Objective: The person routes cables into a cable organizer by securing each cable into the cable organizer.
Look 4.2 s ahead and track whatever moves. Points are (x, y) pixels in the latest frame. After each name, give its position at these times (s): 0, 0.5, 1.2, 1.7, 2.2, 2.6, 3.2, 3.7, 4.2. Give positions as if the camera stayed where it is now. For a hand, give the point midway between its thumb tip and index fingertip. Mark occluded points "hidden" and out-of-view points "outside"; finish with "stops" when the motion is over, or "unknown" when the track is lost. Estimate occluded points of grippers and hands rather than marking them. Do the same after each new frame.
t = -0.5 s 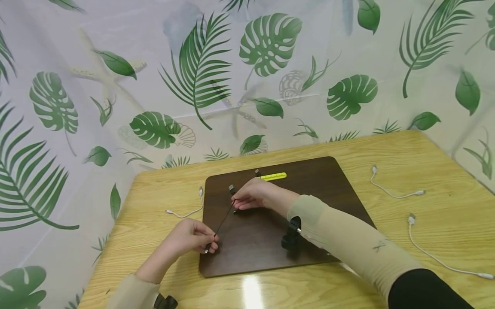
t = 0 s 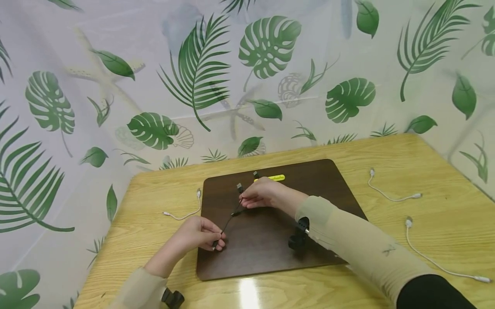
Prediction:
short black USB cable: (230, 217) (240, 211) (251, 206) (257, 201) (257, 197) stops
left hand: (234, 230) (242, 227) (250, 221) (256, 214) (257, 211) (257, 210) (260, 211) stops
right hand: (248, 194) (256, 191) (264, 186) (270, 182) stops

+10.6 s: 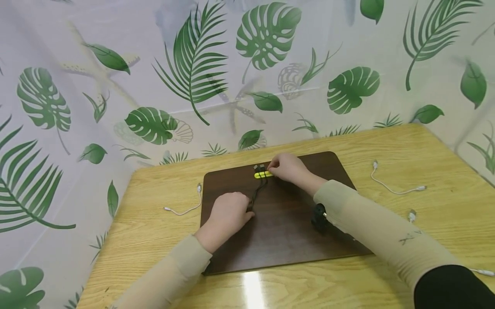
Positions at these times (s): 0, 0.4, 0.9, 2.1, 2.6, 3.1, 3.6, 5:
short black USB cable: (259, 189) (257, 188) (255, 190) (243, 191) stops
left hand: (256, 211) (249, 208) (235, 208) (197, 200) (188, 210) (187, 212) (187, 211) (195, 220)
right hand: (275, 169) (275, 170) (267, 172) (243, 179) (231, 186) (220, 193) (213, 194) (211, 196)

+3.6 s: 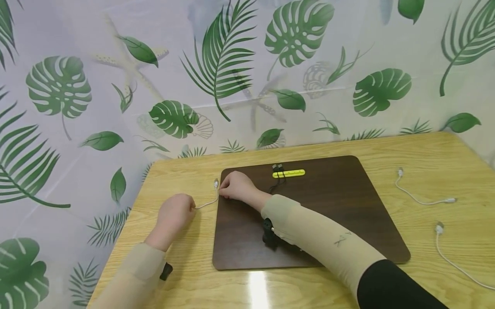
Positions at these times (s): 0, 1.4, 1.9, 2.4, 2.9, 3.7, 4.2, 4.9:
short white USB cable: (204, 205) (210, 214) (209, 213) (210, 210) (213, 206) (223, 199) (233, 197) (246, 195)
left hand: (204, 206) (212, 215) (213, 216) (215, 211) (217, 210) (227, 209) (236, 209) (246, 208)
right hand: (230, 190) (228, 192) (227, 195) (232, 192) (232, 185) (240, 176) (248, 174) (261, 173)

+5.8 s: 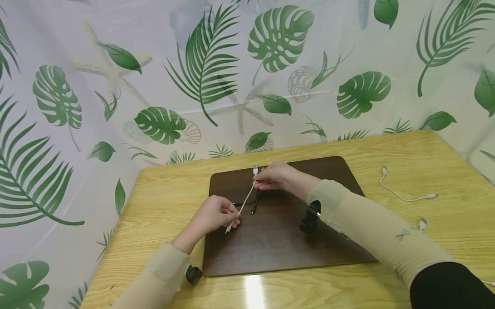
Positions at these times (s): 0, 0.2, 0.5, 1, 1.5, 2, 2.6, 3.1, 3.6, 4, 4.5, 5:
short white USB cable: (245, 201) (248, 201) (252, 198) (259, 195) (266, 193) (272, 192) stops
left hand: (247, 212) (250, 212) (254, 211) (261, 207) (267, 205) (273, 204) (277, 202) (276, 202) (276, 202) (274, 202) stops
right hand: (260, 178) (262, 177) (264, 176) (272, 172) (278, 170) (282, 169) (283, 168) (283, 171) stops

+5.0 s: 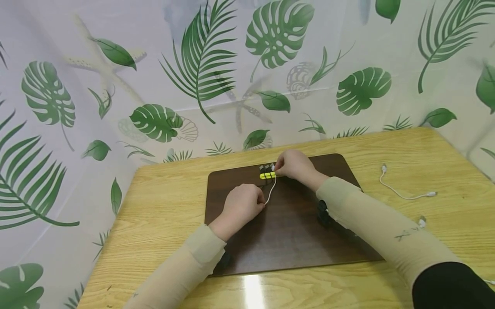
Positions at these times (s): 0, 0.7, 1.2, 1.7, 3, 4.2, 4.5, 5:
left hand: (270, 202) (265, 201) (259, 200) (257, 196) (278, 188) (303, 196) (310, 199) (322, 204)
right hand: (281, 171) (282, 171) (282, 170) (285, 169) (304, 177) (329, 192) (336, 195) (352, 200)

